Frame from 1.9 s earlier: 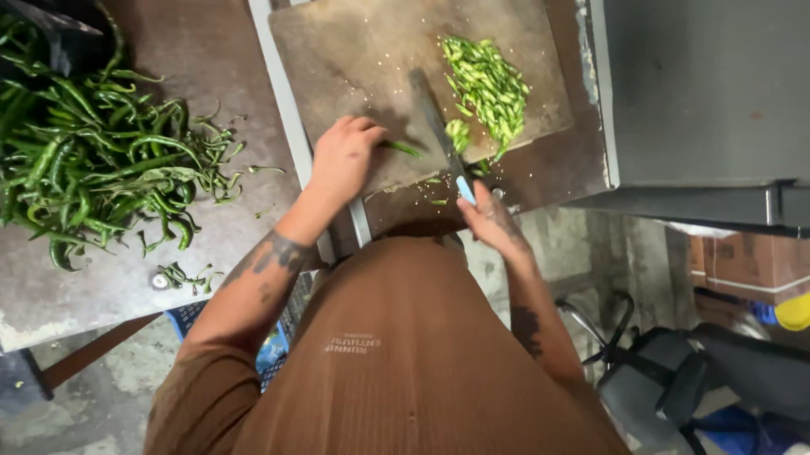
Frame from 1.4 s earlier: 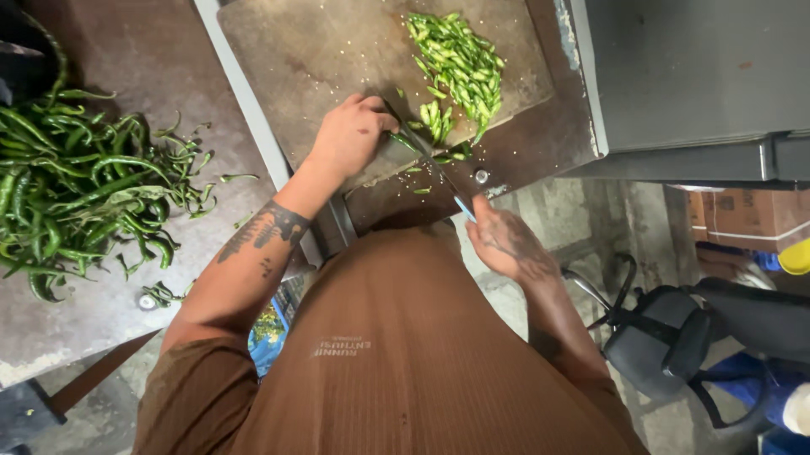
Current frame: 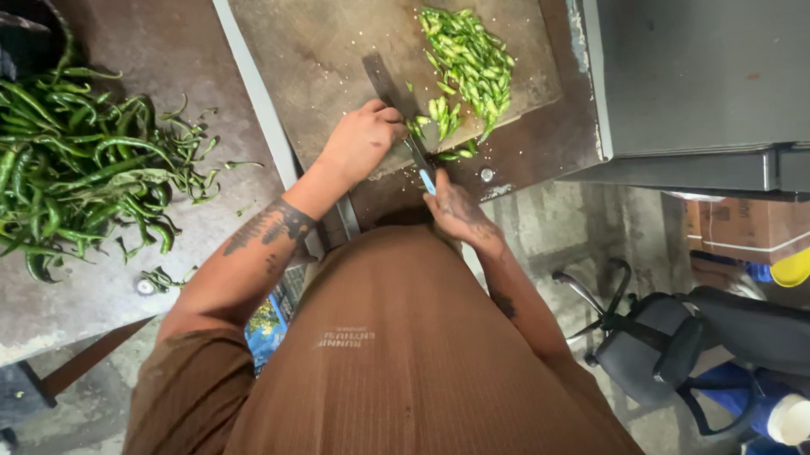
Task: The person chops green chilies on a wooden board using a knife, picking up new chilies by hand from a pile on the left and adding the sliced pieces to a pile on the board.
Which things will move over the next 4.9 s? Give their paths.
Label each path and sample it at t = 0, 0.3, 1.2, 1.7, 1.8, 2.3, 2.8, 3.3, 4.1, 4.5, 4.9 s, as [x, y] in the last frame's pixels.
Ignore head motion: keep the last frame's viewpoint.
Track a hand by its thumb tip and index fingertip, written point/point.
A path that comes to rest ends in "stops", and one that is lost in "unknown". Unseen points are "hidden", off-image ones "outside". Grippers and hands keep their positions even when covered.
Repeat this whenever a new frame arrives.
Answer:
knife with light blue handle: [401, 125] [394, 114] [394, 125] [398, 126] [412, 149] [424, 112] [429, 123] [430, 125] [419, 126] [412, 151] [408, 148]
green chili: [406, 130] [400, 132] [396, 130] [391, 124] [386, 122] hidden hidden hidden hidden hidden hidden
green chili: hidden hidden hidden hidden hidden hidden hidden [76, 84] [393, 126] [388, 134] [388, 134]
left hand: [390, 141]/[402, 135] [380, 136]/[389, 127] [379, 137]/[388, 132] [379, 134]/[383, 128] [373, 133]/[378, 126] [353, 128]/[358, 120] [104, 146]/[116, 127] [39, 71]/[22, 67] [369, 123]/[384, 115] [370, 129]/[384, 122] [367, 131]/[384, 126]
right hand: [440, 198]/[448, 185] [429, 186]/[439, 178] [433, 195]/[444, 186] [436, 200]/[447, 191] [449, 203]/[456, 194] [444, 182]/[445, 177] [443, 184]/[445, 182] [445, 187]/[447, 182] [450, 190]/[458, 181] [449, 199]/[456, 195] [444, 202]/[450, 193]

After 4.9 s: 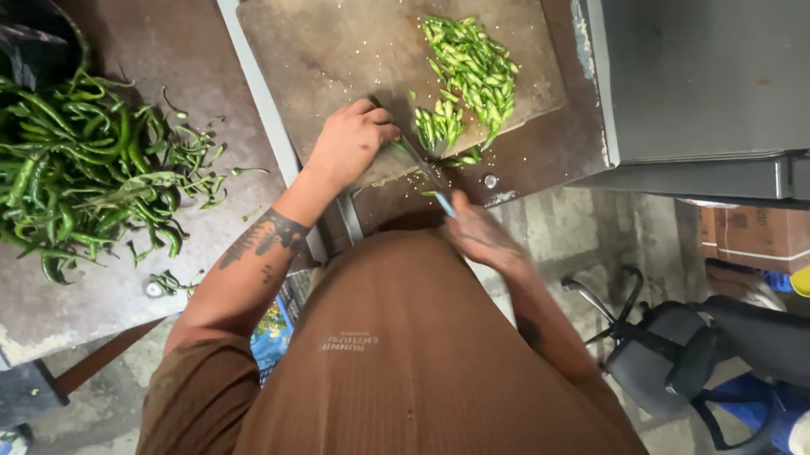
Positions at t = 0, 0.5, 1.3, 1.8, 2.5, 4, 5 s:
knife with light blue handle: [415, 158] [391, 130] [409, 148] [392, 128] [383, 118] [419, 129] [432, 110]
left hand: [376, 141]/[392, 137] [379, 149]/[393, 141] [377, 146]/[389, 140] [377, 149]/[389, 142] [371, 155]/[381, 141] [163, 134]/[156, 140] [389, 150]/[381, 121]
right hand: [449, 211]/[455, 203] [429, 202]/[439, 192] [443, 204]/[453, 195] [434, 191]/[443, 182] [421, 187]/[433, 176] [439, 190]/[441, 188] [454, 175]/[461, 167]

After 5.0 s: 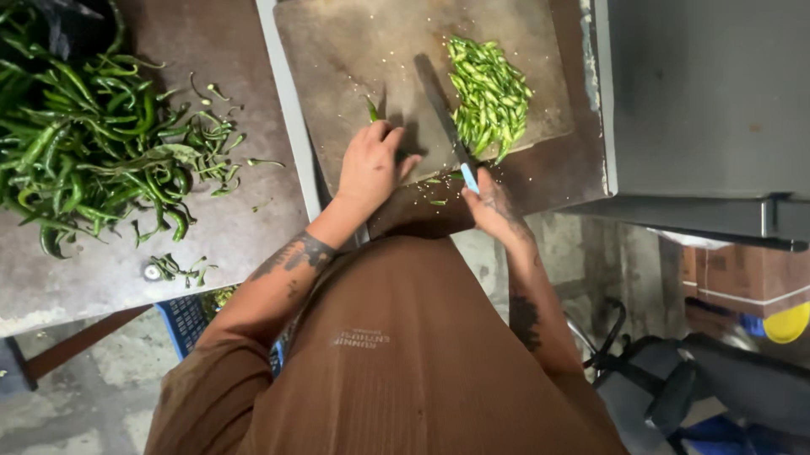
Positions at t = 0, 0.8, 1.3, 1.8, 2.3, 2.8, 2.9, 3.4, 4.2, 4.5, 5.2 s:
knife with light blue handle: [448, 125] [456, 137] [446, 179] [428, 148] [417, 133] [451, 184] [442, 180] [419, 150] [426, 164] [432, 172] [453, 150]
green chili: [377, 119] [387, 145] [430, 157] [427, 155] [432, 148] [422, 155] [424, 156] [421, 154] [415, 147] [406, 145] hidden
left hand: [407, 157]/[402, 130] [368, 140]/[378, 133] [407, 145]/[424, 144] [409, 149]/[422, 148] [410, 163]/[418, 158] [406, 151]/[414, 148] [406, 150]/[413, 148] [402, 151]/[414, 147] [402, 153]/[407, 149] [392, 150]/[398, 146] [190, 139]/[185, 135]
right hand: [463, 189]/[471, 182] [470, 212]/[479, 208] [464, 233]/[462, 240] [450, 210]/[461, 204] [442, 204]/[452, 196] [475, 236]/[486, 227] [467, 234]/[473, 228] [445, 210]/[455, 204] [452, 222]/[461, 211] [466, 224]/[472, 216] [461, 203]/[465, 199]

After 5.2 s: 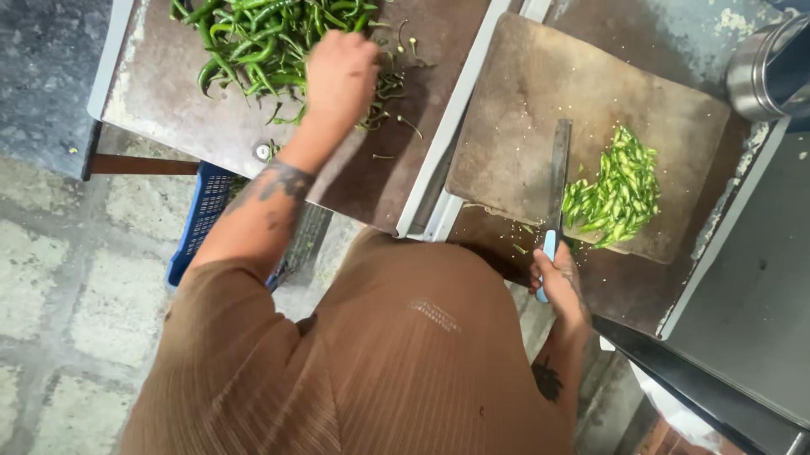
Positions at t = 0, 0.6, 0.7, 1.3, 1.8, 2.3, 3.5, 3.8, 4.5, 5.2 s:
knife with light blue handle: [556, 205] [558, 201] [559, 208] [554, 195] [552, 213] [550, 183] [533, 189] [538, 217] [555, 196] [561, 200]
green chili: hidden hidden [341, 57] [533, 177] [548, 196] [548, 188] [535, 188] [538, 186] hidden hidden
left hand: [371, 67]/[370, 62] [351, 71]/[339, 66] [357, 56]/[351, 49] [532, 171]/[537, 165] [541, 185]/[550, 182] [542, 186]/[551, 182] [527, 183]/[536, 180] [528, 184]/[534, 182] [548, 190]/[552, 190] [336, 84]/[306, 58]
right hand: [535, 252]/[539, 251] [536, 252]/[539, 250] [538, 255]/[542, 255] [539, 263]/[551, 259] [534, 268]/[544, 270] [533, 249]/[549, 243] [524, 255]/[534, 255] [529, 276]/[538, 273] [530, 249]/[535, 245] [539, 250]/[543, 250]

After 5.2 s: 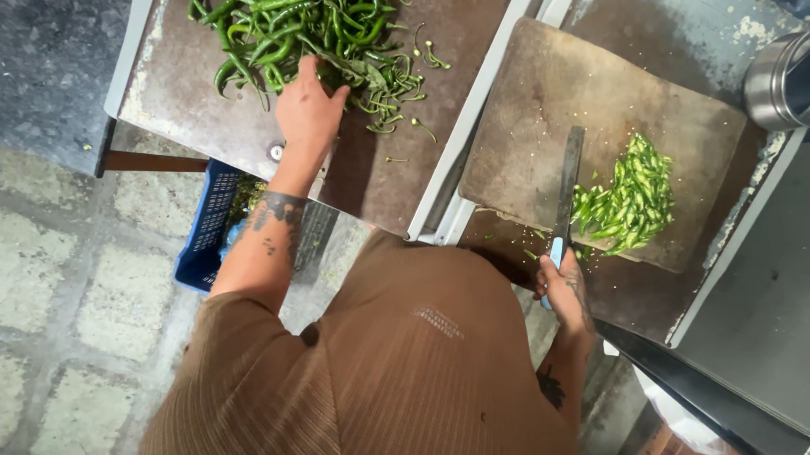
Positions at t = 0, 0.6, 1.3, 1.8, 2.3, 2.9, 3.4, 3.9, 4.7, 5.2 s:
knife with light blue handle: [564, 210] [568, 210] [566, 206] [551, 202] [548, 189] [532, 181] [539, 199] [535, 174] [538, 164] [535, 173]
green chili: [327, 78] [476, 93] [541, 181] [549, 190] [548, 188] [541, 194] [539, 193] [540, 193] [541, 185] [539, 183]
left hand: [344, 90]/[314, 64] [480, 133]/[468, 109] [534, 167]/[541, 170] [539, 178]/[547, 184] [537, 181]/[543, 183] [530, 181]/[542, 180] [532, 176]/[541, 179] [533, 187]/[539, 185] [528, 180]/[537, 175] [525, 180]/[528, 179]
right hand: [541, 259]/[545, 259] [544, 262]/[549, 259] [549, 264]/[557, 263] [541, 262]/[550, 265] [537, 264]/[544, 267] [520, 244]/[532, 244] [533, 259]/[541, 263] [527, 246]/[540, 244] [524, 232]/[538, 232] [529, 246]/[543, 246]

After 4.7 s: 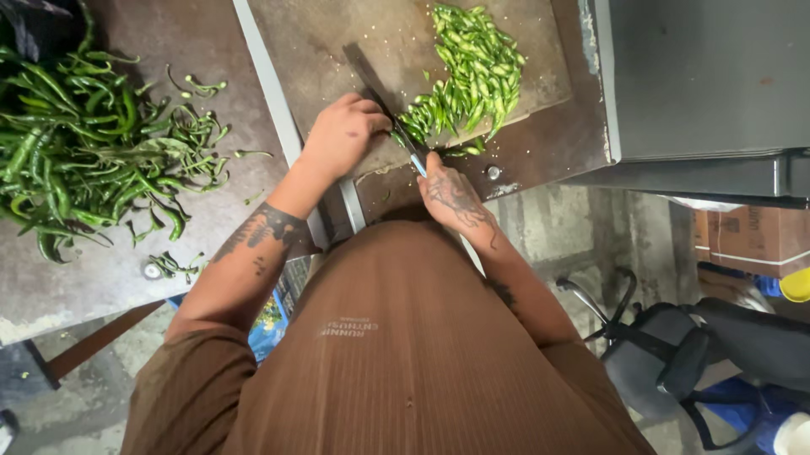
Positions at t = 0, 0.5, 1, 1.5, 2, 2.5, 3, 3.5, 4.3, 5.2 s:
knife with light blue handle: [389, 111] [390, 122] [411, 125] [417, 128] [415, 130] [407, 124] [420, 138] [404, 133] [397, 129] [409, 148]
long green chili: hidden hidden hidden [131, 171] outside [359, 117] [401, 138] [403, 137] [402, 136] [400, 146]
left hand: [380, 139]/[385, 129] [379, 140]/[383, 136] [386, 144]/[390, 138] [164, 191]/[177, 184] [17, 127]/outside [337, 114]/[322, 87] [382, 136]/[395, 128] [384, 141]/[397, 138] [394, 149]/[400, 144] [382, 139]/[390, 136]
right hand: [421, 179]/[433, 170] [431, 189]/[444, 180] [436, 186]/[446, 181] [437, 186]/[441, 182] [437, 190]/[443, 187] [435, 187]/[445, 180] [450, 201]/[462, 192] [440, 196]/[452, 190] [430, 202]/[441, 191] [441, 204]/[452, 200]

